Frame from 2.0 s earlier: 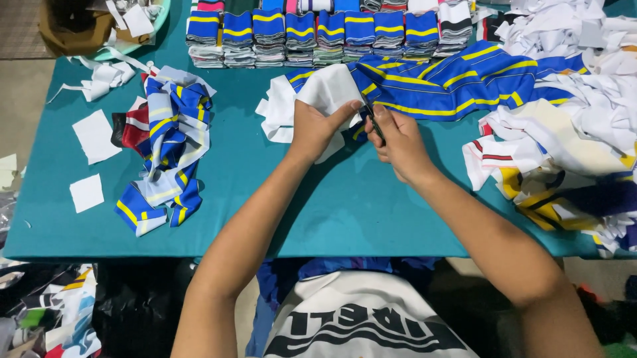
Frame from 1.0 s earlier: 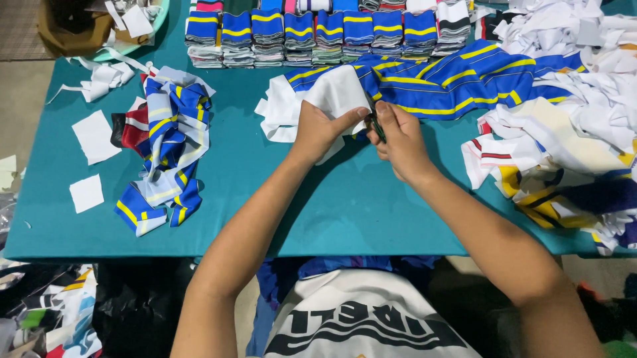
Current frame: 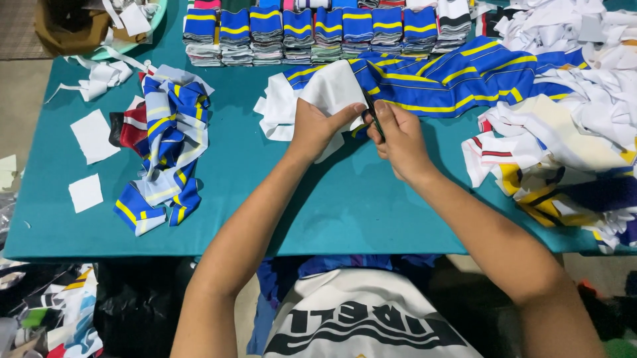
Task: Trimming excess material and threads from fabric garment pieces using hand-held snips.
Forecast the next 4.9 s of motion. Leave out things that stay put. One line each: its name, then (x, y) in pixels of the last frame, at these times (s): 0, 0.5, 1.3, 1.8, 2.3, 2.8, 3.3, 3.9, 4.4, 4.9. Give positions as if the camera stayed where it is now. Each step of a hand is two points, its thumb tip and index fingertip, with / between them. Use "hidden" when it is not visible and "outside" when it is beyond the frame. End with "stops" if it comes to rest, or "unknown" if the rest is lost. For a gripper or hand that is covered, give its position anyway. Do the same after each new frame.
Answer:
red-handled thread snips: (374, 117) (377, 116) (378, 114) (381, 113) (383, 114) (379, 109) (402, 87) (418, 79) (390, 95) (438, 64)
blue yellow-striped fabric piece with white end: (398, 87) (397, 88) (399, 87) (398, 88) (400, 87) (398, 84) (374, 74) (380, 84) (373, 84) (378, 83)
left hand: (380, 98)/(337, 81) (382, 114)/(345, 87) (384, 121)/(351, 86) (388, 126)/(358, 89) (388, 136)/(362, 93) (384, 125)/(357, 90) (351, 110)/(325, 77) (342, 82)/(340, 77) (347, 96)/(349, 111) (290, 72)/(303, 73)
right hand: (379, 100)/(366, 123) (382, 98)/(371, 124) (384, 96)/(376, 124) (387, 95)/(379, 124) (389, 92)/(384, 120) (386, 92)/(371, 116) (387, 87)/(386, 66) (386, 94)/(390, 79) (388, 100)/(382, 85) (418, 80)/(421, 70)

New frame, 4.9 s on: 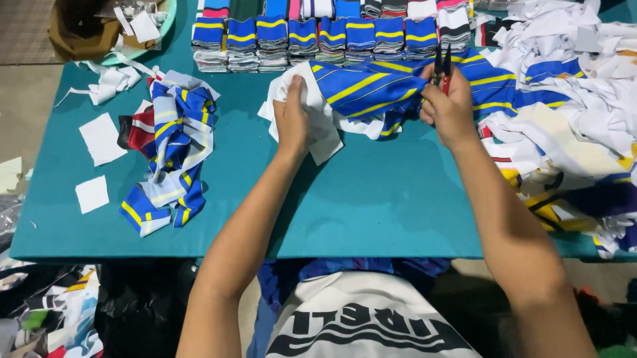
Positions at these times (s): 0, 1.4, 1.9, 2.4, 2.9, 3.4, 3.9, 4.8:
red-handled thread snips: (442, 72) (444, 73) (493, 54) (479, 81) (533, 59) (504, 53) (401, 107) (416, 98)
blue yellow-striped fabric piece with white end: (383, 89) (371, 86) (360, 83) (378, 106) (402, 87) (400, 108) (391, 102) (398, 105)
left hand: (297, 79)/(309, 79) (278, 71)/(289, 54) (231, 62)/(233, 49) (307, 70)/(320, 85) (298, 70)/(307, 76) (363, 135)/(360, 130) (327, 71)/(346, 95) (367, 121)/(355, 85)
right hand: (422, 87)/(425, 77) (447, 90)/(445, 75) (460, 65)/(478, 63) (465, 78)/(450, 83) (528, 59)/(528, 56) (487, 60)/(510, 44) (386, 128)/(382, 114) (392, 101)/(393, 90)

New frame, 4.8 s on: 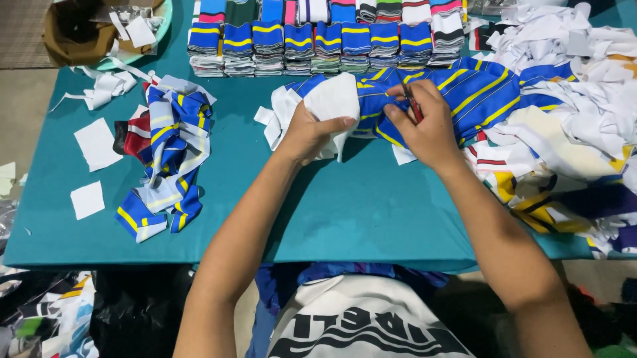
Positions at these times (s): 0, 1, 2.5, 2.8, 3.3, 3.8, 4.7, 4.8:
red-handled thread snips: (411, 100) (364, 142) (376, 121) (375, 120) (379, 121) (382, 120) (388, 119) (388, 119)
blue yellow-striped fabric piece with white end: (393, 107) (401, 101) (405, 101) (404, 101) (406, 100) stops
left hand: (362, 123)/(351, 88) (349, 113)/(330, 79) (371, 121)/(344, 98) (370, 121)/(343, 95) (370, 130)/(348, 96) (367, 134)/(348, 98) (373, 143)/(360, 106) (374, 146)/(361, 109)
right hand: (388, 104)/(389, 93) (367, 116)/(357, 150) (381, 109)/(370, 138) (381, 108)/(371, 138) (384, 106)/(372, 138) (389, 105)/(378, 136) (395, 102)/(383, 133) (395, 102)/(382, 132)

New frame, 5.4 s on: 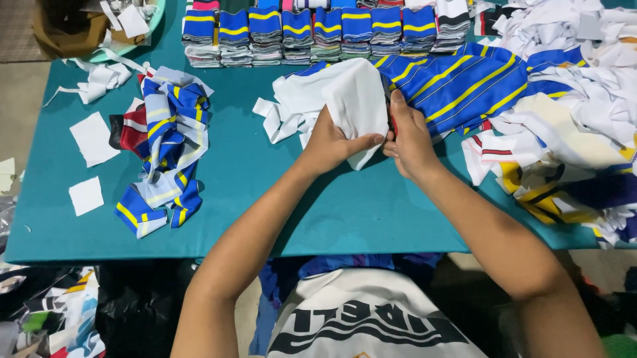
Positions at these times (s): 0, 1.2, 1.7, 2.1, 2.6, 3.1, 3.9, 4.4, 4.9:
red-handled thread snips: (390, 111) (392, 112) (393, 113) (394, 112) (387, 108) (399, 102) (477, 43) (493, 48) (401, 106)
blue yellow-striped fabric piece with white end: (410, 86) (409, 85) (410, 84) (410, 85) (409, 85) (377, 74) (390, 88) (395, 96) (384, 93)
left hand: (375, 137)/(360, 97) (377, 140)/(360, 94) (377, 143)/(362, 92) (378, 145)/(366, 96) (375, 135)/(357, 88) (300, 74)/(282, 54) (303, 81)/(327, 94) (343, 99)/(330, 105) (332, 82)/(324, 102)
right hand: (397, 92)/(383, 125) (396, 92)/(383, 125) (397, 89)/(385, 124) (398, 89)/(388, 125) (395, 90)/(387, 127) (384, 107)/(393, 90) (457, 59)/(460, 62) (456, 71)/(485, 47) (386, 114)/(394, 95)

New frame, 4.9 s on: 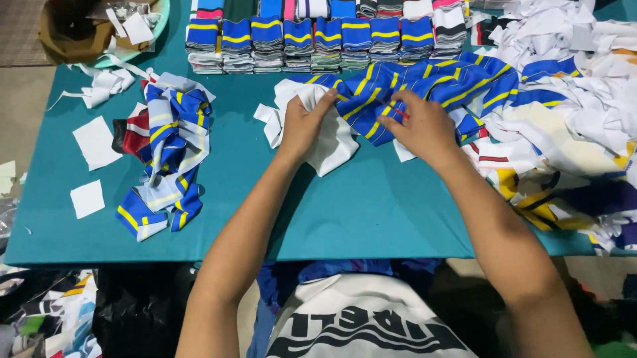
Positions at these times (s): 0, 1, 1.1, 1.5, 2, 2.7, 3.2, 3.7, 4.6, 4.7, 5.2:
red-handled thread snips: (400, 112) (407, 93) (397, 108) (398, 101) (409, 90) (366, 127) (369, 123) (369, 121) (373, 120) stops
blue yellow-striped fabric piece with white end: (383, 99) (380, 105) (375, 105) (382, 106) (384, 106) (397, 99) (400, 100) (398, 99) (402, 97) stops
left hand: (332, 89)/(324, 108) (318, 86)/(316, 100) (333, 85)/(320, 91) (311, 69)/(313, 96) (341, 82)/(326, 94) (363, 106)/(336, 90) (375, 110)/(342, 101) (377, 110)/(341, 103) (375, 118)/(345, 106) (377, 120)/(346, 108) (379, 128)/(351, 101)
right hand: (384, 121)/(393, 102) (389, 97)/(388, 95) (371, 107)/(377, 93) (377, 106)/(380, 107) (390, 91)/(388, 88) (371, 109)/(366, 149) (374, 109)/(362, 137) (375, 106)/(370, 138) (377, 102)/(376, 137) stops

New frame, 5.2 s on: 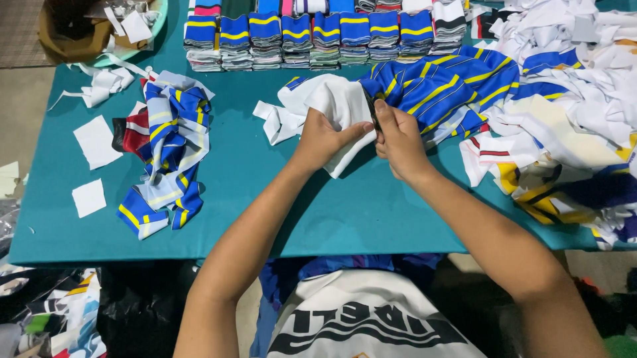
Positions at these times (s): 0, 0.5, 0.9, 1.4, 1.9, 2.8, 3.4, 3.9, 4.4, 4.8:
red-handled thread snips: (375, 114) (377, 114) (377, 113) (377, 112) (395, 115) (403, 102) (408, 95) (424, 81) (459, 79) (482, 61)
blue yellow-striped fabric piece with white end: (400, 92) (401, 90) (402, 89) (403, 89) (391, 96) (382, 98) (379, 101) (386, 104) stops
left hand: (377, 124)/(349, 97) (379, 134)/(354, 96) (380, 137)/(356, 97) (379, 135)/(354, 101) (299, 71)/(302, 85) (310, 79)/(303, 101) (321, 97)/(266, 72) (320, 94)/(334, 79) (321, 93)/(336, 82) (317, 94)/(329, 88)
right hand: (379, 99)/(376, 131) (383, 97)/(377, 128) (383, 98)/(380, 129) (383, 98)/(374, 125) (389, 124)/(394, 105) (392, 108)/(401, 97) (381, 107)/(396, 77) (406, 76)/(401, 77) (460, 57)/(430, 65) (494, 41)/(472, 35)

